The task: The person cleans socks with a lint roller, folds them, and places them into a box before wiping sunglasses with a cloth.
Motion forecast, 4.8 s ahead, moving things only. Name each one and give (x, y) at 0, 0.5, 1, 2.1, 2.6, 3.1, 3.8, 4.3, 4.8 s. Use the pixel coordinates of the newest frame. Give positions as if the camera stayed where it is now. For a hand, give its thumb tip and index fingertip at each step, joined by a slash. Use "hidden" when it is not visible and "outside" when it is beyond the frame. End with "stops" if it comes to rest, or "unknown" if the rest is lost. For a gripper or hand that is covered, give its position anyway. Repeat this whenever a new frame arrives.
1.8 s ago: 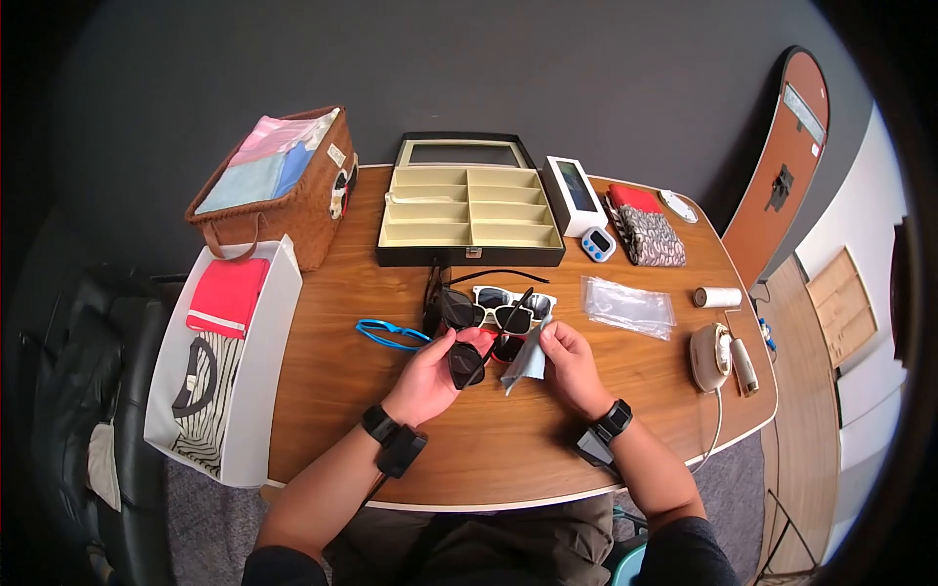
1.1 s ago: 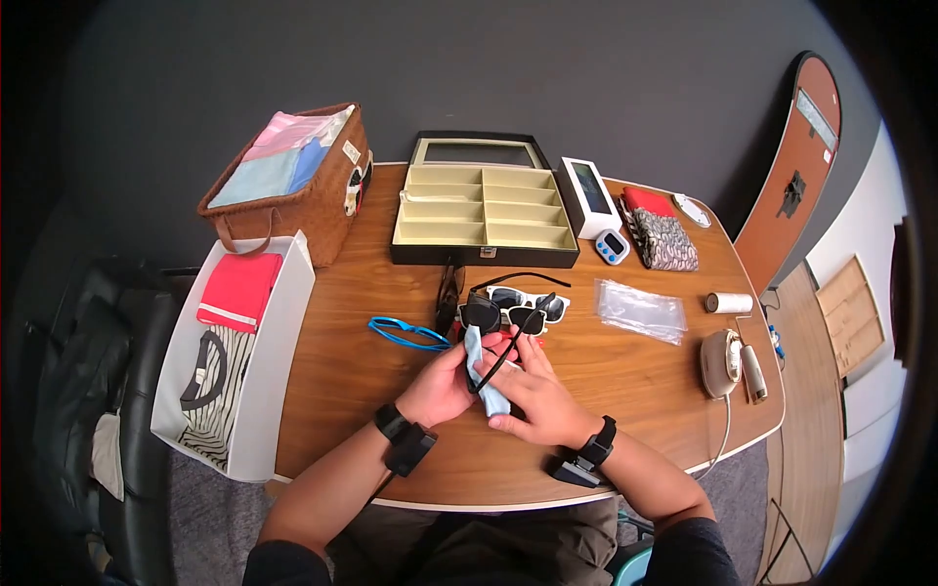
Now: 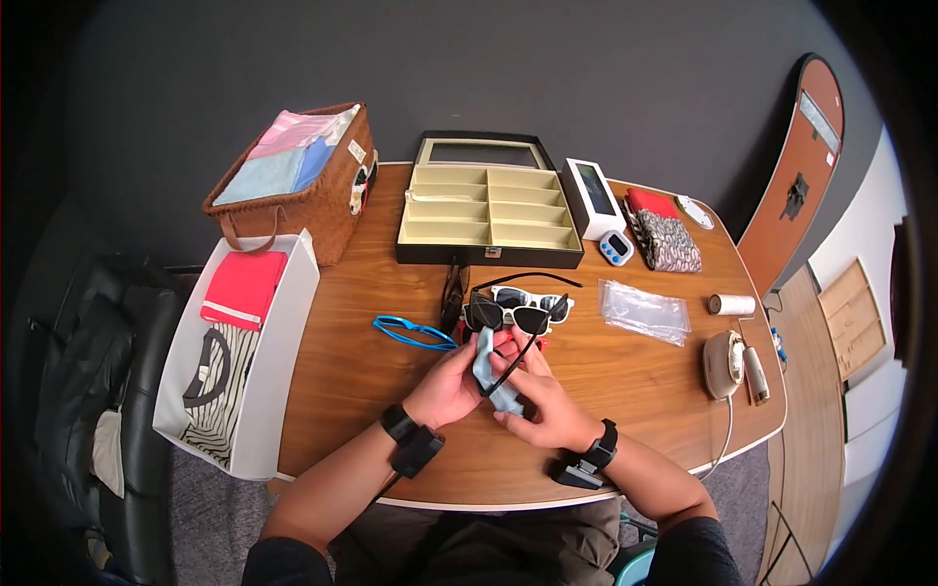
black sunglasses: (488, 343) (490, 344) (495, 348) (487, 346) (486, 347) (502, 351) (513, 375) (506, 374) (504, 366)
light blue cleaning cloth: (494, 377) (503, 381) (507, 386) (501, 360) (530, 363) (517, 374) (560, 353) (551, 367) (545, 368)
left hand: (472, 332)/(509, 330) (474, 335)/(508, 335) (481, 342)/(512, 342) (474, 336)/(510, 337) (472, 335)/(509, 336) (485, 343)/(516, 346) (504, 364)/(532, 378) (490, 362)/(519, 380) unknown
right hand: (501, 413)/(488, 363) (503, 407)/(501, 367) (513, 407)/(504, 375) (515, 403)/(478, 369) (522, 385)/(491, 366) (525, 382)/(520, 358) (544, 355)/(554, 350) (553, 349)/(566, 318) (547, 347)/(558, 317)

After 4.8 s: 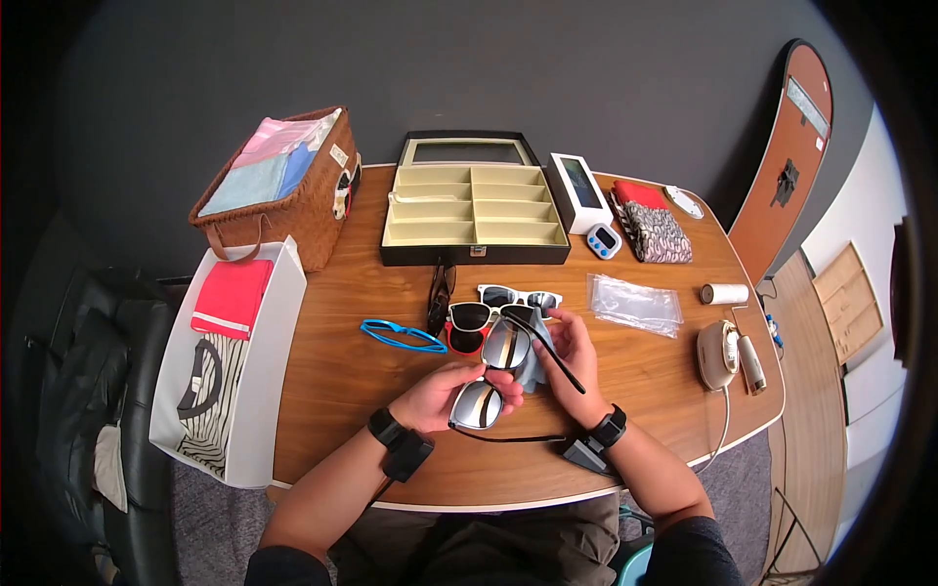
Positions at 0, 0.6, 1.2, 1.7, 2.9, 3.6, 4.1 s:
black sunglasses: (491, 365) (488, 356) (482, 348) (476, 345) (483, 347) (558, 326) (597, 359)
light blue cleaning cloth: (533, 366) (512, 363) (488, 366) (524, 390) (515, 405) stops
right hand: (535, 345)/(545, 314) (521, 383)/(524, 359) (511, 383)/(497, 373) (545, 363)/(533, 330) (523, 378)/(524, 336) (565, 324)/(579, 303) (620, 356)/(614, 342)

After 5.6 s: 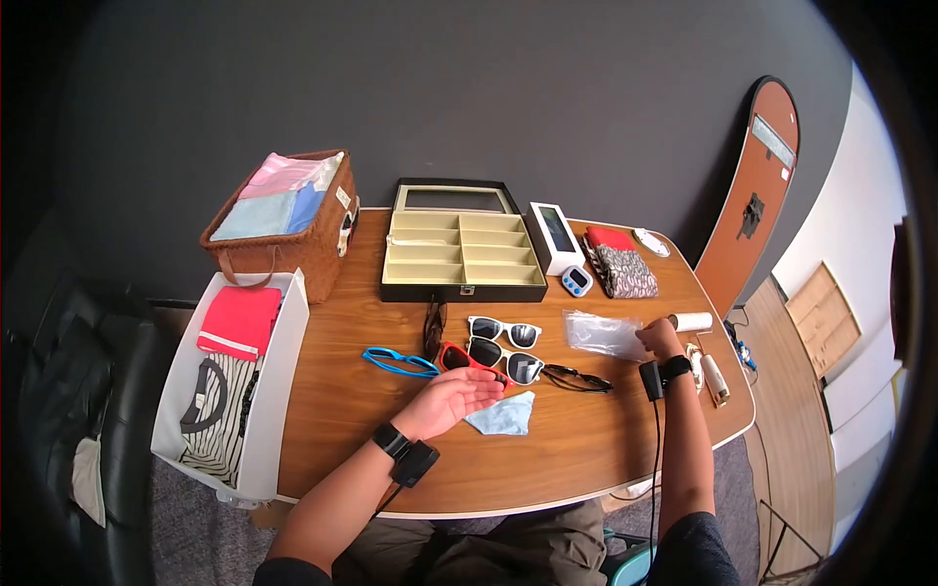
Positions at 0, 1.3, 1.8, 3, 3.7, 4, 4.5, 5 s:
clear plastic sleeve: (610, 337) (469, 391) (466, 396) (466, 406) (466, 403) (468, 402) (459, 398) (460, 398)
left hand: (473, 384)/(492, 375) (477, 405)/(480, 352) (477, 416)/(488, 362) (497, 431)/(499, 380) (496, 424)/(495, 381) (490, 418)/(490, 380) stops
right hand: (634, 333)/(641, 340) (511, 386)/(501, 390) (509, 389)/(502, 399) (504, 392)/(499, 398) (500, 403)/(501, 390) (503, 395)/(507, 387) (601, 380)/(610, 370) (608, 382)/(613, 381)

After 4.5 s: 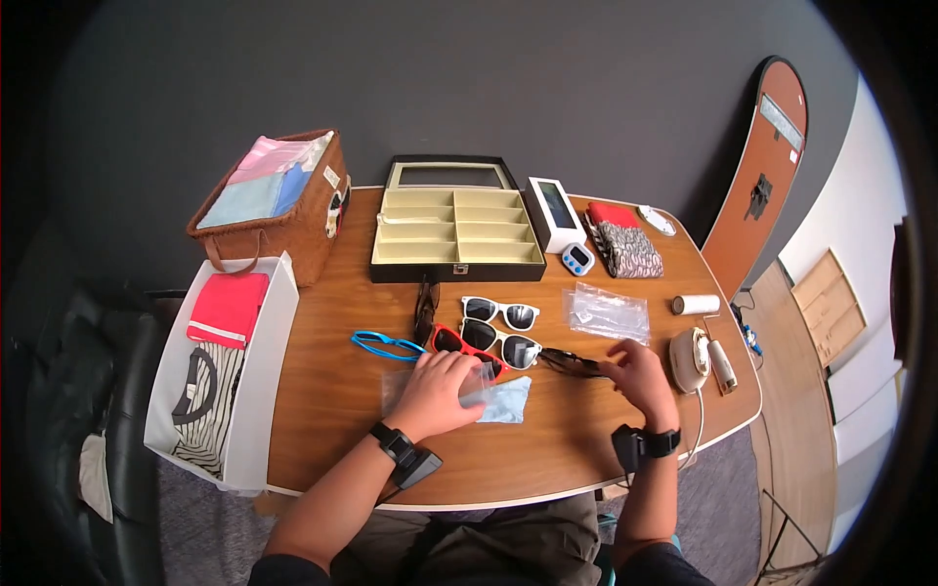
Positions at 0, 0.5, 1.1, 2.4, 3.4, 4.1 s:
black sunglasses: (573, 363) (585, 374) (535, 345) (472, 377) (464, 387) (466, 387)
left hand: (479, 401)/(477, 366) (479, 403)/(476, 366) (484, 405)/(475, 359) (479, 407)/(460, 345) (476, 390)/(466, 350) (472, 391)/(469, 346)
right hand: (602, 366)/(612, 355) (611, 367)/(616, 366) (561, 340)/(557, 321) (499, 383)/(491, 349) (484, 427)/(471, 358) (482, 407)/(468, 381)

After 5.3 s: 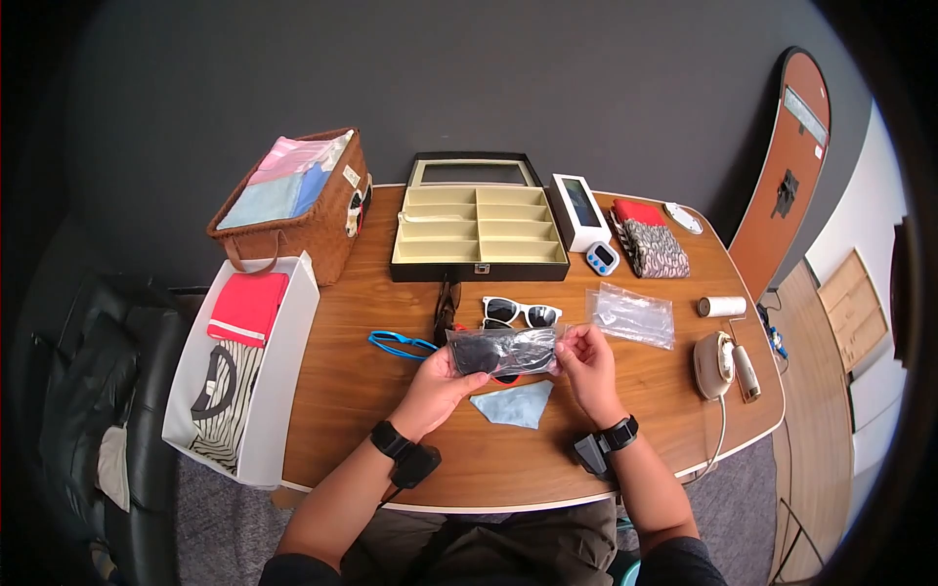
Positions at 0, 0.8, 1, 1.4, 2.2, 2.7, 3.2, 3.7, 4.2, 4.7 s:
black sunglasses: (503, 352) (499, 374) (498, 375) (500, 375) (515, 241) (511, 255) (521, 255) stops
clear plastic sleeve: (503, 352) (502, 374) (501, 375) (502, 375) (515, 241) (511, 255) (521, 255) stops
left hand: (485, 376)/(485, 340) (485, 374)/(486, 355) (490, 376)/(492, 366) (490, 377)/(499, 374) (474, 354)/(480, 337) (475, 354)/(483, 339) (473, 351)/(483, 341) (469, 349)/(484, 342) (472, 351)/(485, 347) (467, 354)/(447, 377)
right hand: (557, 344)/(564, 341) (541, 365)/(537, 363) (539, 366)/(540, 364) (529, 377)/(529, 368) (530, 229)/(523, 230) (521, 253)/(525, 253) (546, 230)/(550, 229) (592, 171)/(597, 186) (569, 359)/(558, 354) (576, 346)/(572, 342)

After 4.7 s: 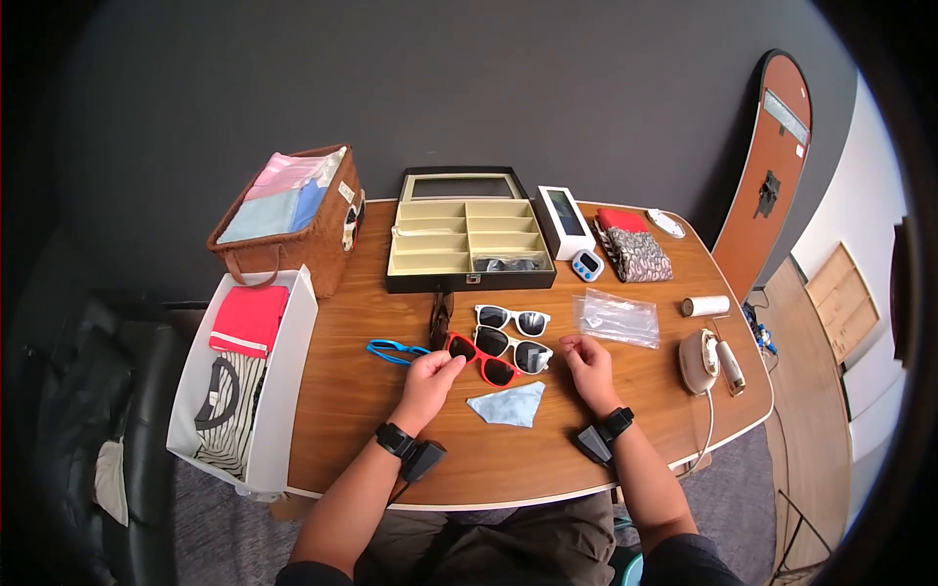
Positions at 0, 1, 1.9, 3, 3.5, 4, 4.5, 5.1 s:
light blue cleaning cloth: (510, 404) (510, 404) (510, 404) (510, 404) (510, 404) (510, 404) (534, 381) (569, 354)
left hand: (463, 359)/(444, 380) (344, 182)/(336, 210) (452, 370)/(439, 384) (457, 370)/(438, 382) (456, 372)/(432, 384) (447, 357)/(438, 358) (445, 363)/(438, 367) (430, 348)/(421, 347)
right hand: (565, 348)/(561, 344) (564, 346)/(561, 343) (597, 328)/(589, 325) (554, 344)/(549, 344) (545, 350)/(545, 346) (548, 354)/(550, 353) (560, 362)/(559, 364) (593, 323)/(585, 326)

